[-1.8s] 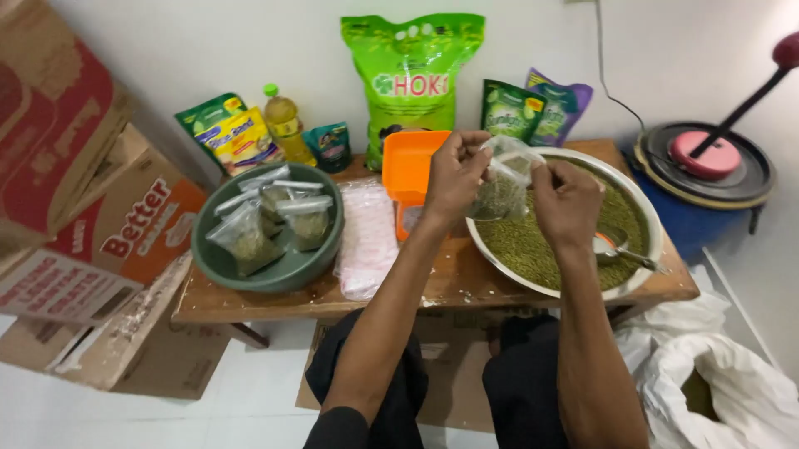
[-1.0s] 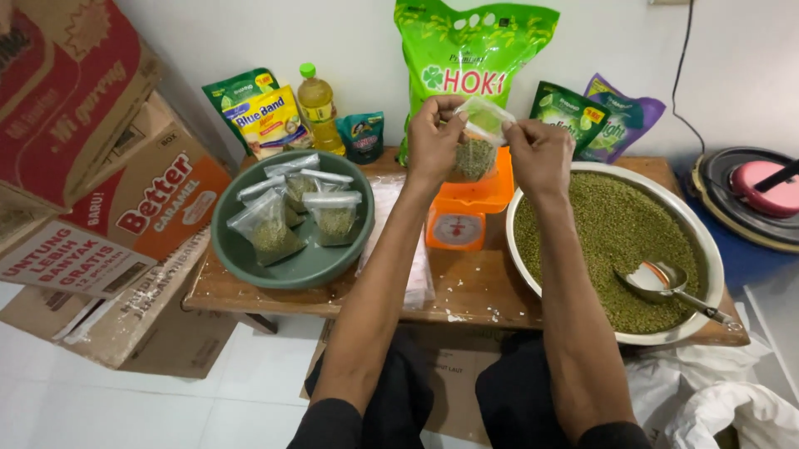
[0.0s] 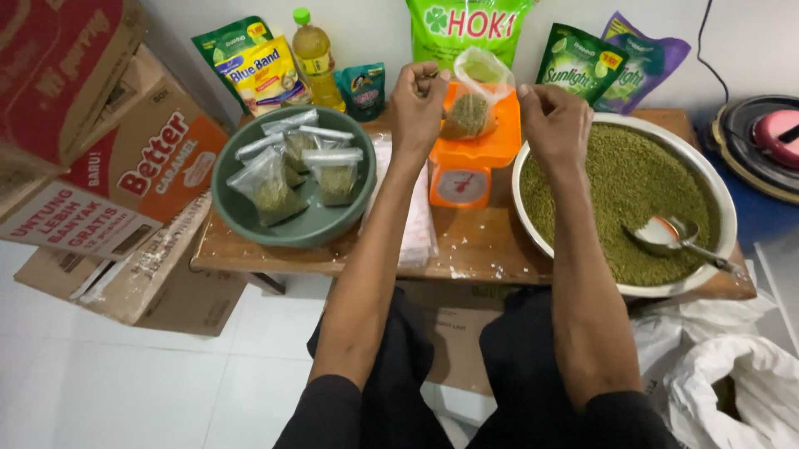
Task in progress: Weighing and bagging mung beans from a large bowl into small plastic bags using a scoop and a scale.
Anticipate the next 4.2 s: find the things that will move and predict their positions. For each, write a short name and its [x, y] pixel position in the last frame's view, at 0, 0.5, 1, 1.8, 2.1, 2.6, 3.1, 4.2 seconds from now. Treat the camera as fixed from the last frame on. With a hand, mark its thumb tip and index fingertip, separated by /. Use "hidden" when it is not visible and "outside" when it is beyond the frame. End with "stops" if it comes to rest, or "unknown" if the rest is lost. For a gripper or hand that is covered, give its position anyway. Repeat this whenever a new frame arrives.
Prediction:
small clear plastic bag of mung beans: [473, 101] [473, 101] [473, 101] [473, 101] [473, 101] [485, 91] [487, 96] [578, 107]
left hand: [443, 72]/[437, 67] [436, 168]/[432, 160] [426, 191]/[427, 184] [441, 131]/[446, 132] [455, 81]/[456, 90] [479, 56]/[463, 54] [477, 60]/[480, 74] [584, 63]/[583, 80]
right hand: [523, 85]/[517, 99] [522, 179]/[519, 179] [534, 194]/[527, 204] [540, 152]/[528, 163] [538, 99]/[526, 114] [528, 53]/[536, 98] [514, 71]/[519, 105] [635, 71]/[620, 111]

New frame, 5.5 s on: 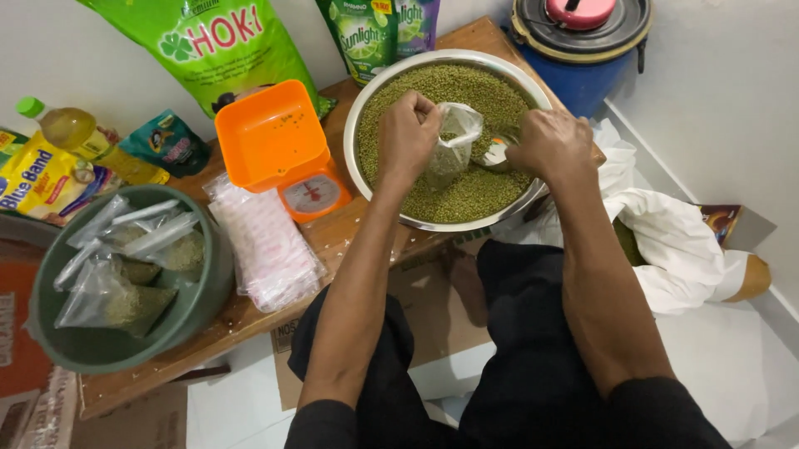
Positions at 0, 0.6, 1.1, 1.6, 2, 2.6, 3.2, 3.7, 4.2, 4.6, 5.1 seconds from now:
metal scoop: [498, 152] [510, 147] [522, 125] [530, 104] [548, 118] [509, 136] [497, 134] [544, 126] [503, 156] [497, 157] [521, 152]
left hand: [441, 116]/[441, 122] [445, 117]/[440, 124] [448, 115]/[440, 123] [447, 109]/[440, 120] [448, 111]/[443, 118] [458, 110]/[449, 118] [457, 118]/[451, 124] [463, 124]/[449, 124] [473, 142]/[452, 129] [465, 148]/[454, 128] [441, 138]/[435, 115]
right hand: [512, 150]/[526, 150] [532, 155]/[542, 152] [553, 144]/[557, 137] [566, 127]/[569, 130] [601, 141]/[600, 145] [548, 149]/[562, 150] [549, 142]/[533, 136] [591, 136]/[583, 135] [538, 150]/[535, 149] [502, 110]/[516, 111] [468, 126]/[474, 124]

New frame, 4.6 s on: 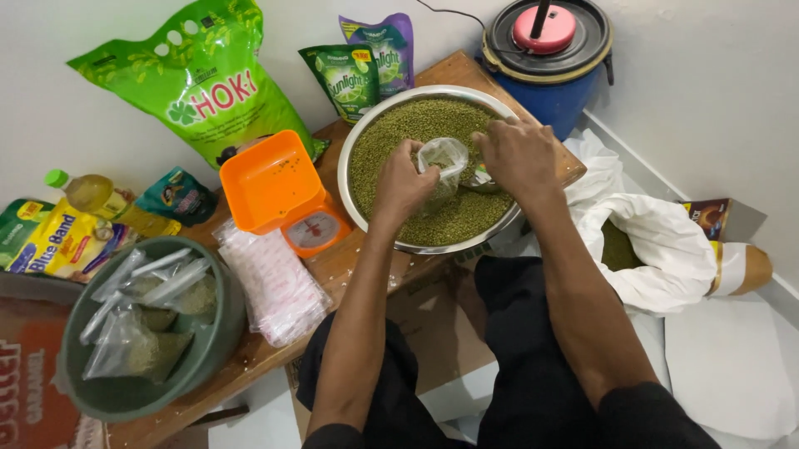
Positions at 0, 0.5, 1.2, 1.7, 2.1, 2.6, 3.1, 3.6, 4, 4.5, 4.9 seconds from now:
small clear plastic bag of mung beans: [443, 171] [434, 175] [411, 157] [367, 151] [290, 150] [235, 165] [235, 175] [233, 184] stops
left hand: [444, 175]/[433, 158] [422, 168]/[415, 148] [390, 142]/[379, 129] [338, 126]/[330, 116] [249, 122]/[245, 117] [195, 143]/[196, 140] [207, 154]/[202, 153] [189, 217]/[183, 211] [225, 278]/[225, 270] [237, 284]/[236, 280] [239, 287]/[240, 281]
right hand: [474, 138]/[488, 137] [447, 154]/[453, 152] [440, 129]/[445, 149] [397, 119]/[402, 140] [314, 108]/[323, 130] [248, 131]/[262, 148] [241, 148]/[271, 173] [291, 166]/[299, 164] [331, 214]/[334, 211] [341, 215]/[345, 212] [332, 226]/[334, 223]

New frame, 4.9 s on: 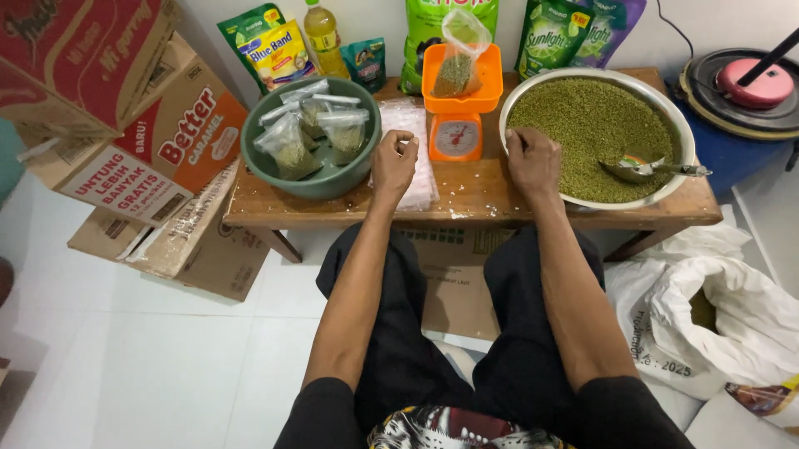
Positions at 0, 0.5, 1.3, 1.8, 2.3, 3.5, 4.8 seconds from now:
small clear plastic bag of mung beans: [458, 61] [458, 61] [468, 51] [482, 30] [539, 45] [607, 136] [608, 136]
metal scoop: [638, 168] [638, 168] [638, 168] [638, 168] [638, 168] [643, 167] [708, 133]
left hand: [413, 139]/[412, 138] [431, 70]/[429, 71] [454, 19]/[459, 35] outside/[476, 13] [529, 5]/[531, 20] [620, 106]/[612, 112] [620, 106]/[611, 112]
right hand: [509, 132]/[509, 133] [505, 69]/[504, 77] [490, 33]/[495, 65] [504, 10]/[505, 41] [576, 11]/[559, 44] [667, 164]/[677, 170] [749, 162]/[746, 175]

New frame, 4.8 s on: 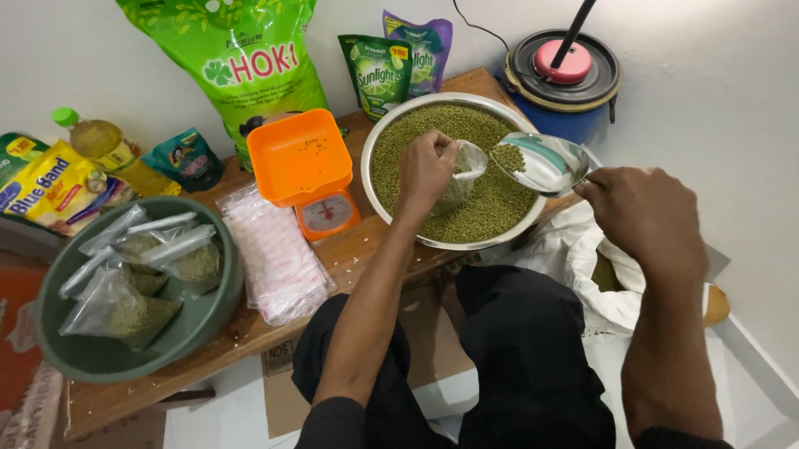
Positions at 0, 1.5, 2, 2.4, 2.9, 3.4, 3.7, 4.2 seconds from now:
small clear plastic bag of mung beans: [461, 175] [469, 169] [460, 171] [456, 162] [426, 144] [357, 136] [300, 136] [271, 147]
metal scoop: [543, 165] [501, 187] stops
left hand: [459, 144]/[454, 151] [473, 174]/[449, 153] [456, 172]/[440, 149] [431, 152]/[423, 130] [390, 119]/[387, 98] [314, 109]/[305, 88] [252, 103]/[240, 87] [233, 128]/[227, 118]
right hand: [587, 187]/[589, 193] [513, 178]/[532, 179] [467, 151]/[472, 163] [473, 138]/[484, 156] [447, 108]/[451, 122] [378, 89]/[411, 124] [316, 88]/[346, 118] [288, 110]/[320, 124]

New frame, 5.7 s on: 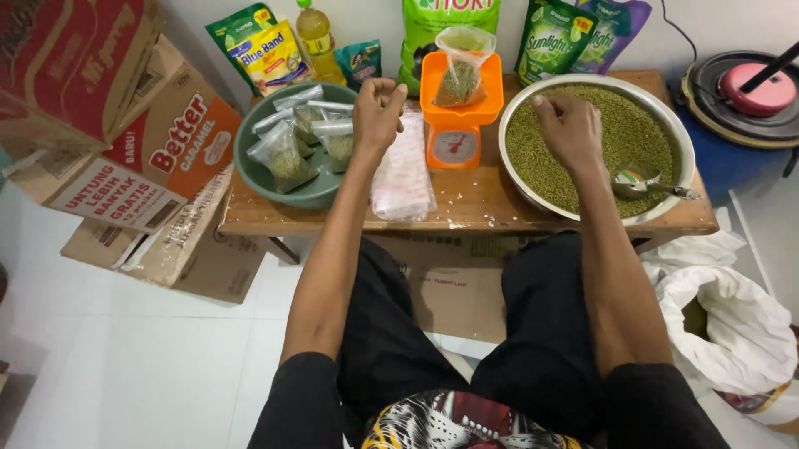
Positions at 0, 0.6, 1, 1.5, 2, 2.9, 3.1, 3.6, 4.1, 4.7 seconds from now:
small clear plastic bag of mung beans: [461, 71] [461, 71] [461, 71] [465, 62] [470, 59] [494, 41] [528, 51] [608, 111] [604, 140] [608, 146]
left hand: [401, 84]/[395, 90] [400, 109]/[394, 110] [416, 87]/[412, 87] [438, 39]/[430, 39] [456, 27]/[457, 36] outside/[485, 3] [511, 2]/[518, 13] [601, 62]/[597, 78] [601, 110]/[596, 123] [611, 125]/[598, 125]
right hand: [536, 96]/[550, 127] [543, 122]/[556, 152] [526, 95]/[526, 113] [497, 45]/[498, 64] [499, 29]/[499, 66] [537, 2]/[531, 44] [577, 8]/[561, 49] [645, 82]/[630, 102] [637, 119]/[632, 138] [657, 192]/[656, 201]

